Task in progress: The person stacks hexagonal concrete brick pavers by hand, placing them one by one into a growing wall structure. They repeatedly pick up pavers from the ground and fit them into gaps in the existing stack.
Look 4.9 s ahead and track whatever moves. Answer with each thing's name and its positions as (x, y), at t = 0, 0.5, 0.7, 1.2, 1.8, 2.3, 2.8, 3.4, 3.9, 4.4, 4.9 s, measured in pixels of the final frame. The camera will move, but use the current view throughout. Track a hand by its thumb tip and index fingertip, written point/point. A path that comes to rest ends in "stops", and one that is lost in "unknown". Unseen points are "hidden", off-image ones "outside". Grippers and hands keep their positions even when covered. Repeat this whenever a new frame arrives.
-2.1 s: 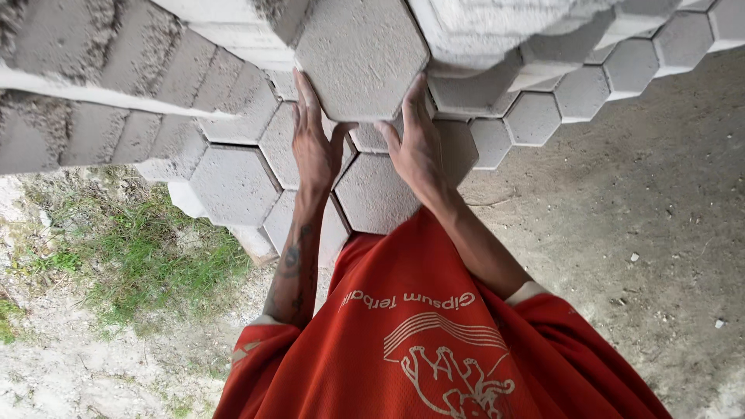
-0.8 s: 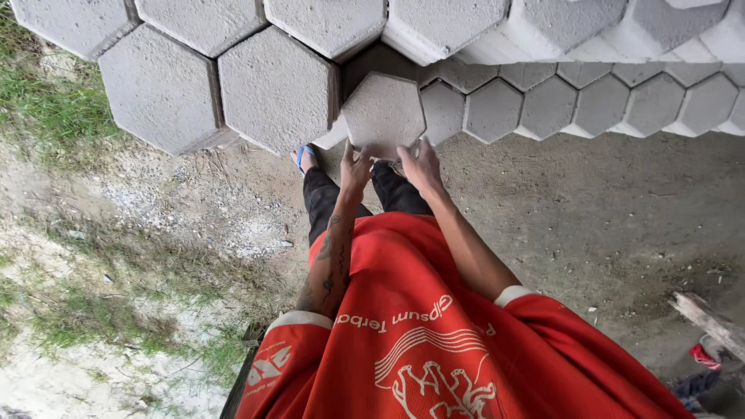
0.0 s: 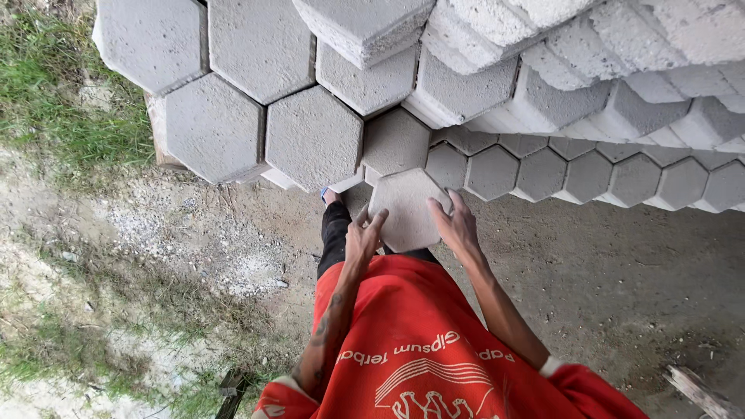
gray hexagonal concrete paver: (409, 209) (373, 121) (355, 26) outside outside outside stops
gray hexagonal concrete paver: (396, 140) (396, 140) (396, 140) (396, 140) (396, 140) (396, 140) (396, 140) (399, 155) (400, 158) (409, 220) (351, 130)
left hand: (386, 209)/(369, 203) (314, 97)/(300, 84) outside (273, 54)/outside outside outside (388, 207)/(388, 200) (386, 172)/(369, 169) (385, 176)/(369, 173) (388, 223)/(370, 210) (282, 103)/(259, 62)
right hand: (431, 200)/(447, 191) (415, 151)/(452, 129) (390, 51)/(449, 55) (345, 67)/(431, 55) outside (359, 27)/outside (429, 164)/(442, 161) (407, 175)/(422, 178) (414, 147)/(424, 135) (438, 218)/(450, 215) (414, 166)/(469, 124)

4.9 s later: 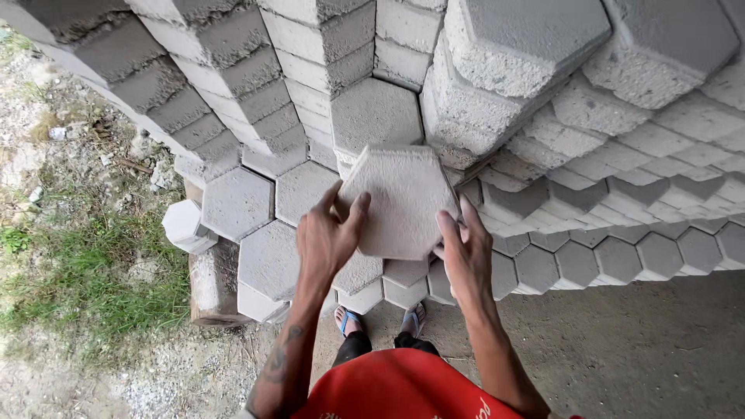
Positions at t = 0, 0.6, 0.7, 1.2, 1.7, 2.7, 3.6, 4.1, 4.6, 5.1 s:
gray hexagonal concrete paver: (398, 201) (378, 145) (378, 142) (379, 103) (378, 85) hidden hidden hidden (385, 93) hidden
gray hexagonal concrete paver: (405, 271) (405, 271) (405, 271) (405, 271) (405, 271) (405, 271) (409, 268) (427, 308) (430, 269) (398, 117)
left hand: (363, 191)/(339, 183) (358, 181)/(323, 146) (365, 200)/(324, 152) (358, 159)/(325, 110) (356, 131)/(324, 81) (411, 293)/(403, 290) (400, 285)/(387, 285) (413, 308)/(404, 318) (402, 274)/(383, 263) (360, 103)/(346, 128)
right hand: (437, 212)/(459, 195) (412, 150)/(448, 144) (410, 166)/(448, 156) (373, 158)/(428, 132) (372, 135)/(426, 111) (430, 262)/(439, 264) (421, 249)/(427, 241) (441, 295)/(448, 297) (474, 262)/(482, 247) (458, 124)/(470, 121)

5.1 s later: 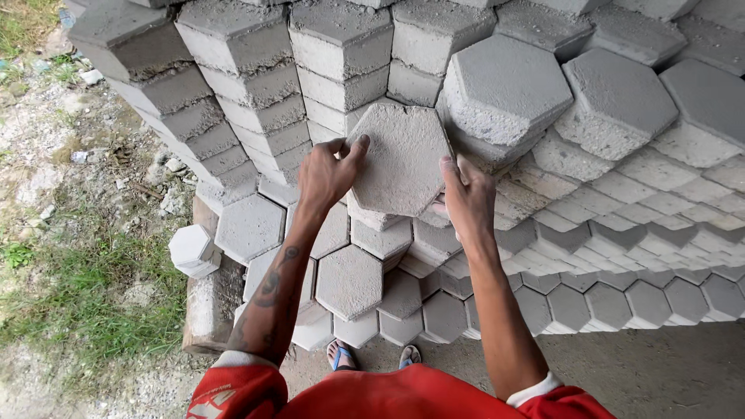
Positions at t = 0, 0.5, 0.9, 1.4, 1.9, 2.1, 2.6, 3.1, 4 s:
gray hexagonal concrete paver: (399, 157) (399, 143) (396, 128) (395, 110) (394, 136) hidden hidden hidden hidden
gray hexagonal concrete paver: (399, 293) (399, 293) (399, 293) (399, 293) (399, 293) (399, 293) (399, 293) (402, 290) (405, 315)
left hand: (368, 143)/(355, 163) (376, 198)/(343, 146) (362, 163)/(343, 114) (361, 148)/(342, 103) (385, 249)/(380, 225) (408, 311)/(406, 298) (403, 338)/(399, 338) (374, 355)/(366, 353) (397, 325)/(381, 324)
right hand: (449, 164)/(460, 164) (395, 196)/(445, 160) (392, 175)/(433, 157) (391, 164)/(426, 149) (423, 233)/(428, 223) (432, 288)/(434, 284) (428, 310)/(433, 310) (416, 291)/(419, 294) (413, 305)/(420, 304)

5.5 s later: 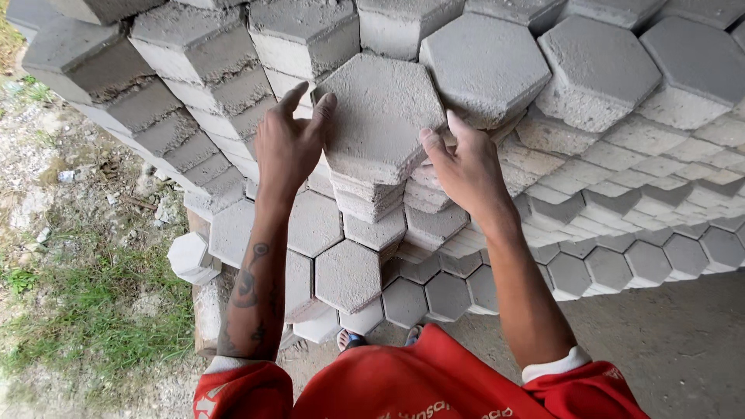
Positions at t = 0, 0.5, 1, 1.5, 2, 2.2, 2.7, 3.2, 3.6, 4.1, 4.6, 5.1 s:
gray hexagonal concrete paver: (378, 116) (367, 104) (367, 77) (362, 154) hidden hidden hidden hidden hidden hidden hidden hidden
gray hexagonal concrete paver: (347, 276) (347, 276) (347, 276) (347, 276) (347, 276) (347, 276) (359, 296) (363, 301) (360, 303) (329, 260) (288, 213) (288, 213)
left hand: (333, 102)/(307, 88) (360, 155)/(369, 131) (354, 121)/(360, 93) (363, 217)/(352, 191) (348, 327)/(341, 314) (327, 334)/(328, 319) (335, 300)/(340, 287) (359, 279)/(356, 266) (363, 275)/(355, 266) (307, 227)/(305, 226) (259, 181)/(260, 190) (261, 235)/(272, 206)
right hand: (416, 136)/(440, 119) (416, 154)/(386, 129) (406, 128)/(379, 97) (395, 215)/(389, 191) (375, 296)/(390, 280) (359, 284)/(378, 277) (363, 326)/(368, 327) (361, 329)/(371, 327) (367, 327)/(374, 332) (335, 262)/(350, 267) (295, 207)/(308, 215) (281, 248)/(285, 219)

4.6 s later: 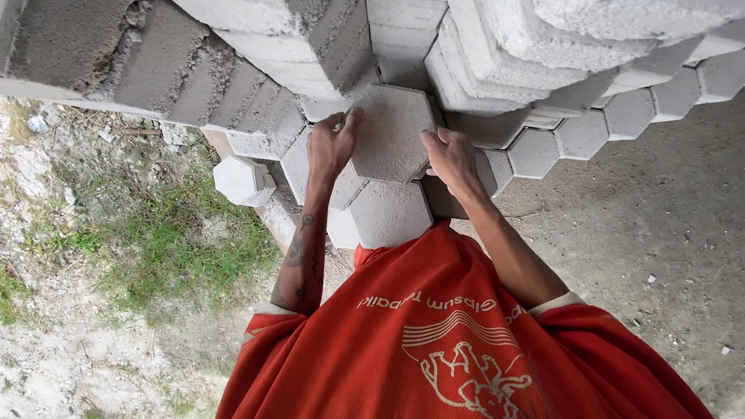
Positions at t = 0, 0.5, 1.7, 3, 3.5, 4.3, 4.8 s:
gray hexagonal concrete paver: (390, 132) (388, 129) (392, 98) (395, 94) (395, 94) (395, 94) hidden
gray hexagonal concrete paver: (443, 200) (443, 200) (443, 200) (489, 210) (527, 226) (428, 168) (411, 113)
left hand: (363, 109)/(354, 117) (373, 175)/(382, 137) (375, 150)/(387, 115) (465, 183)/(455, 178) (490, 195)/(464, 180) (399, 172)/(375, 129) (389, 170)/(384, 130)
right hand: (422, 134)/(430, 133) (402, 183)/(403, 150) (418, 156)/(414, 128) (506, 224)/(509, 223) (542, 232)/(548, 216) (452, 181)/(464, 148) (426, 165)/(419, 138)

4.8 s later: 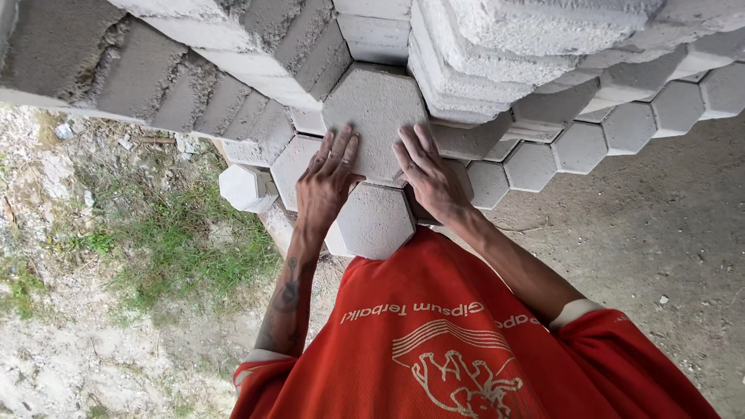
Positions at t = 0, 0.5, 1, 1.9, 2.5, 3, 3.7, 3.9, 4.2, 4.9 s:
gray hexagonal concrete paver: (375, 122) (369, 107) (378, 167) hidden hidden hidden (407, 171) (407, 171) (407, 171) hidden
gray hexagonal concrete paver: (456, 183) (456, 183) (456, 183) (456, 183) (458, 223) (463, 229) (500, 285) (484, 292) (416, 231) (378, 216)
left hand: (365, 177)/(358, 139) (362, 160)/(351, 124) (367, 171)/(354, 147) (446, 259)/(444, 248) (444, 234)/(431, 234) (433, 235)/(419, 231) (457, 271)/(434, 255) (426, 261)/(400, 243) (360, 195)/(339, 175) (381, 215)/(379, 183)
right hand: (403, 174)/(393, 147) (398, 153)/(386, 129) (417, 170)/(406, 148) (469, 192)/(472, 188) (476, 209)/(484, 191) (478, 217)/(481, 205) (522, 234)/(513, 214) (516, 226)/(506, 196) (466, 184)/(468, 151) (426, 201)/(407, 179)

